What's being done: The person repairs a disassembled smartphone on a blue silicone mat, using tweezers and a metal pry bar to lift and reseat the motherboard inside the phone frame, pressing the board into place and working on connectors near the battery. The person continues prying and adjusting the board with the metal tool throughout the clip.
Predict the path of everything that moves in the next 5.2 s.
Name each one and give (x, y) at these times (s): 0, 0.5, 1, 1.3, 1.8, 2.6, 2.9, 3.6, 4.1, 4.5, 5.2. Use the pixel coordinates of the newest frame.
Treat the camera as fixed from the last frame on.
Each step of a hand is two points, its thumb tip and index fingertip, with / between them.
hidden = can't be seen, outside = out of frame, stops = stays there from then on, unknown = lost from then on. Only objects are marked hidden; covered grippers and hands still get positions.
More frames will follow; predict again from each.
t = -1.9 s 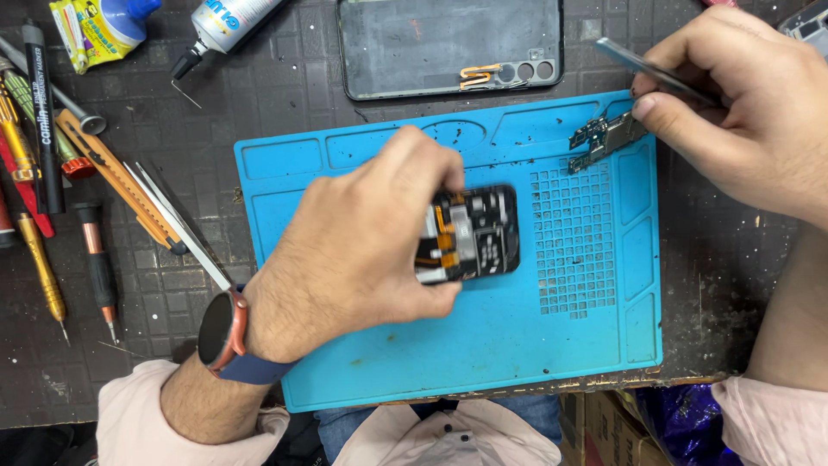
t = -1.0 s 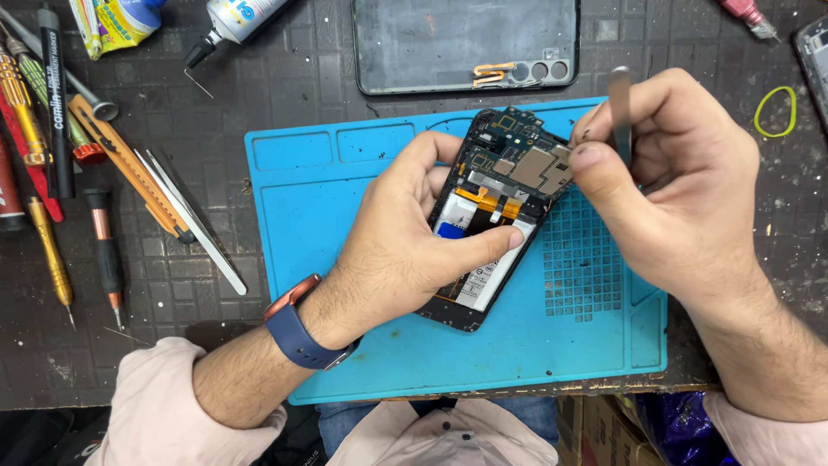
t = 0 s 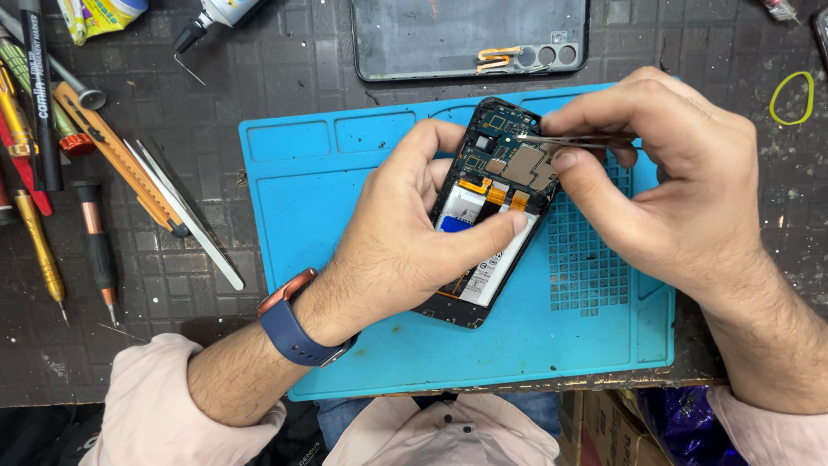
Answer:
blue-green phone motherboard: (512, 148) (513, 151) (516, 151) (519, 158) (524, 164) (530, 173) (539, 154) (542, 155) (535, 163) (541, 153) (539, 156)
steel tweezers: (578, 140) (565, 138) (562, 142) (566, 147) (594, 144) (617, 136) (637, 118) (646, 117) (635, 128) (645, 119) (639, 115)
left hand: (518, 222)/(490, 158) (506, 216)/(488, 157) (505, 226)/(494, 153) (505, 231)/(497, 155) stops
right hand: (568, 150)/(568, 125) (561, 151)/(558, 126) (561, 159)/(558, 129) (561, 159)/(568, 133) (563, 181)/(574, 151) (574, 168)/(572, 143) (579, 142)/(582, 122) (584, 142)/(589, 125) (574, 153)/(577, 132) (580, 140)/(585, 126) (580, 141)/(581, 123)

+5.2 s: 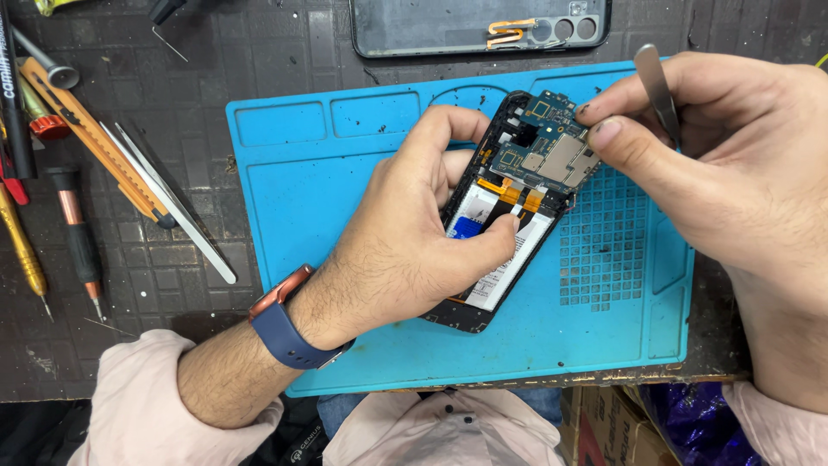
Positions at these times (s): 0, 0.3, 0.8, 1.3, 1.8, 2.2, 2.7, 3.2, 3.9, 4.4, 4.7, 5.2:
blue-green phone motherboard: (550, 141) (555, 147) (560, 133) (551, 139) (538, 148) (536, 146) (534, 147) (534, 152) (529, 161) (521, 157) (517, 154) (513, 153)
steel tweezers: (661, 97) (665, 92) (674, 80) (666, 93) (645, 111) (641, 108) (632, 114) (618, 102) (612, 108) (602, 108) (606, 109) (613, 111)
left hand: (513, 226)/(500, 142) (514, 223)/(502, 143) (513, 224)/(498, 142) (514, 222)/(498, 138) (511, 225)/(494, 139) (507, 230)/(496, 138) (511, 228)/(496, 136) (513, 224)/(496, 136) (515, 182)/(493, 142) (506, 176)/(483, 139) (503, 166)/(485, 135) (499, 166)/(481, 134)
right hand: (595, 126)/(597, 105) (600, 130)/(600, 108) (602, 119)/(606, 98) (590, 124)/(594, 103) (587, 135)/(588, 116) (585, 135)/(589, 114) (582, 141)/(587, 117) (575, 141)/(595, 97) (579, 154)/(586, 106) (587, 152)/(575, 115) (577, 156)/(575, 108) (576, 154)/(587, 105)

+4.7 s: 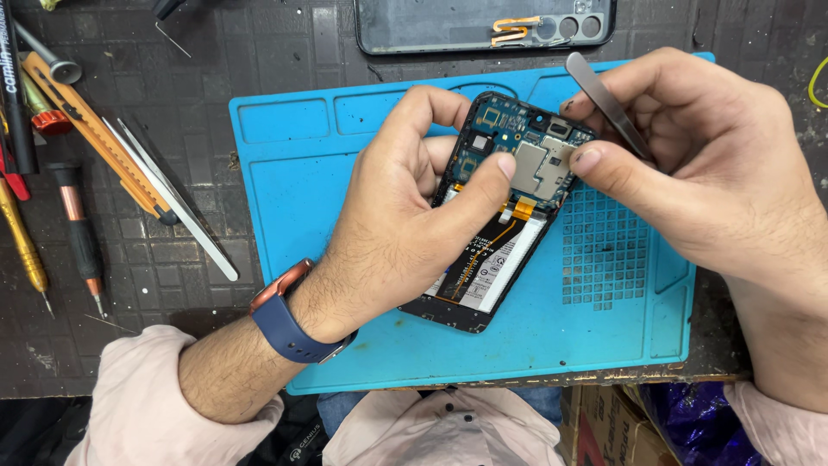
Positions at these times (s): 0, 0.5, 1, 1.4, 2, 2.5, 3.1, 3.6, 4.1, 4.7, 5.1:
opened smartphone with exposed battery: (493, 212) (490, 212) (489, 211) (492, 212) (492, 213) (492, 215) (474, 217) stops
blue-green phone motherboard: (520, 153) (515, 151) (514, 150) (516, 150) (522, 155) (522, 157) (495, 156) (488, 154) stops
steel tweezers: (609, 107) (616, 109) (601, 137) (608, 132) (611, 134) (613, 136) (788, 41) (682, 107) (682, 110) (667, 112) (656, 109)
left hand: (506, 164)/(487, 133) (502, 164)/(484, 133) (510, 174)/(486, 129) (512, 175)/(487, 131) (473, 143)/(484, 125) (518, 176)/(487, 130) (500, 174)/(455, 123) (492, 171)/(443, 119) stops
right hand: (580, 155)/(578, 107) (579, 153)/(590, 103) (575, 153)/(599, 120) (580, 149)/(595, 116) (584, 154)/(600, 118) (583, 159)/(598, 125) (707, 81)/(688, 88) (636, 125)/(654, 117) (628, 121)/(650, 121) (627, 131)/(647, 108) (634, 124)/(642, 99)

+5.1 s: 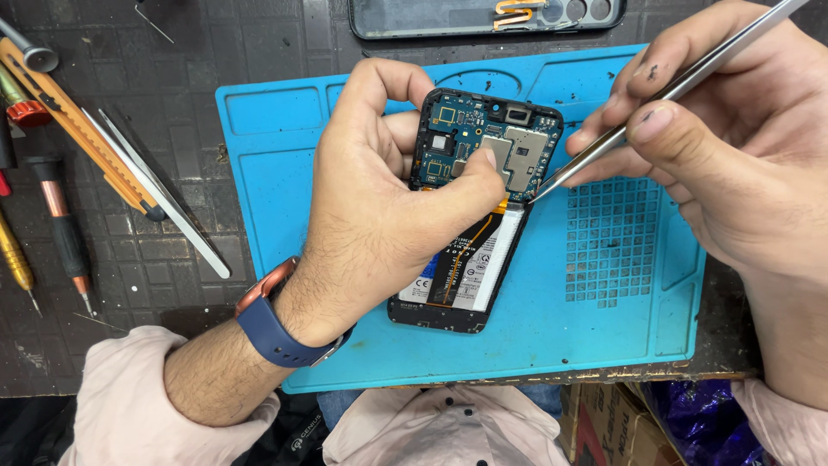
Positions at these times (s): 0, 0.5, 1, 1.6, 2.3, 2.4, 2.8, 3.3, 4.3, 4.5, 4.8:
opened smartphone with exposed battery: (470, 210) (469, 210) (470, 209) (478, 211) (478, 214) (478, 213) (478, 216) (478, 225) stops
blue-green phone motherboard: (488, 145) (486, 144) (486, 142) (500, 147) (508, 147) (508, 147) (510, 151) (506, 163) stops
steel tweezers: (669, 97) (664, 99) (665, 105) (688, 63) (628, 130) (631, 133) (627, 141) (620, 139) (608, 110) (628, 107) (613, 117)
left hand: (490, 159)/(440, 104) (491, 159)/(440, 103) (490, 158)/(439, 102) (503, 167)/(453, 107) (470, 119)/(457, 121) (455, 115)/(456, 128) (463, 172)/(470, 127) (460, 212)/(516, 124) (489, 166)/(495, 143) (487, 167)/(501, 128) (509, 190)/(496, 129)
right hand: (645, 113)/(654, 86) (644, 105)/(654, 72) (640, 115)/(656, 85) (667, 66)/(634, 79) (554, 181)/(601, 107) (556, 180)/(601, 109) (557, 178)/(610, 122) (563, 181)/(584, 138) (563, 154)/(554, 118) (571, 152)/(572, 122) (570, 162)/(564, 125)

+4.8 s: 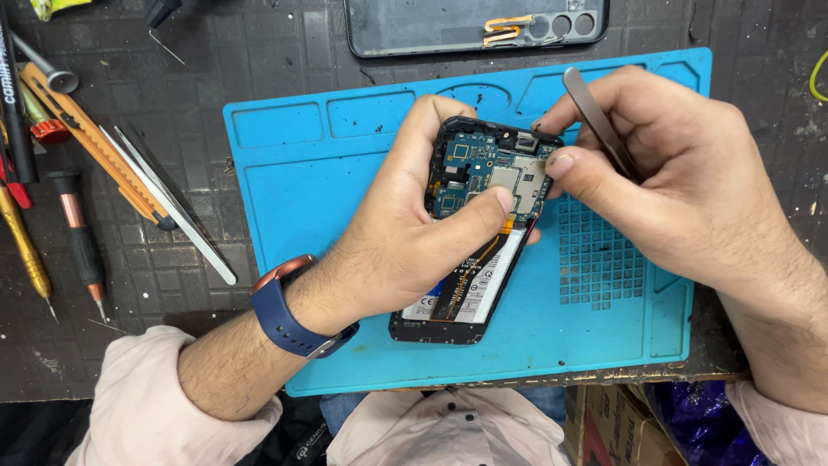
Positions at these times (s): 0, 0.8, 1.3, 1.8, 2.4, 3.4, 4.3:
blue-green phone motherboard: (497, 172) (493, 164) (531, 166) (642, 45) (580, 145) (513, 182) (437, 183)
steel tweezers: (602, 126) (602, 151) (638, 98) (795, 48) (656, 291) (620, 282) (612, 120)
left hand: (503, 197)/(489, 138) (503, 183)/(483, 132) (463, 151)/(482, 135) (456, 140)/(477, 131) (459, 131)/(472, 125) (503, 191)/(511, 189) (404, 153)/(513, 98)
right hand: (562, 170)/(555, 134) (547, 191)/(570, 134) (602, 167)/(607, 152) (685, 123)/(717, 110) (622, 202)/(614, 211) (542, 209)/(549, 187) (583, 120)/(599, 102)

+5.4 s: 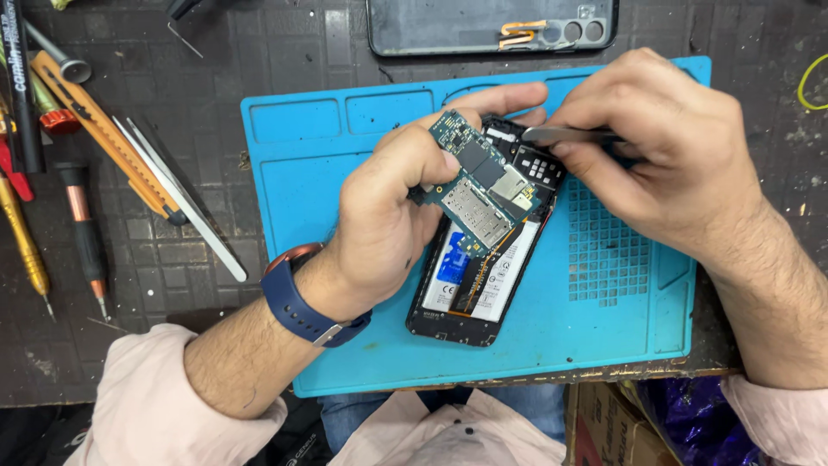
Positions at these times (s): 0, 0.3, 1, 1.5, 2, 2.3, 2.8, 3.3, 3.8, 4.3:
blue-green phone motherboard: (476, 181) (470, 180) (524, 167) (531, 178) (521, 163) (526, 166) (542, 124) (518, 155) (518, 161) (514, 169)
steel tweezers: (580, 135) (573, 146) (610, 152) (593, 145) (558, 236) (627, 166) (634, 115) (597, 141) (588, 150) (583, 156)
left hand: (441, 154)/(527, 109) (436, 153)/(522, 107) (481, 167)/(532, 104) (515, 186)/(523, 185) (510, 158)/(528, 162) (511, 170)/(523, 154) (495, 145)/(498, 120) (477, 131)/(485, 114) (481, 135)/(486, 112) (480, 140)/(485, 113)
right hand: (555, 139)/(561, 121) (565, 153)/(553, 134) (590, 179)/(599, 137) (578, 176)/(573, 140) (557, 188)/(590, 197) (590, 174)/(603, 103) (599, 143)/(613, 124) (566, 164)/(575, 147) (560, 167)/(564, 153) (556, 176)/(559, 163)

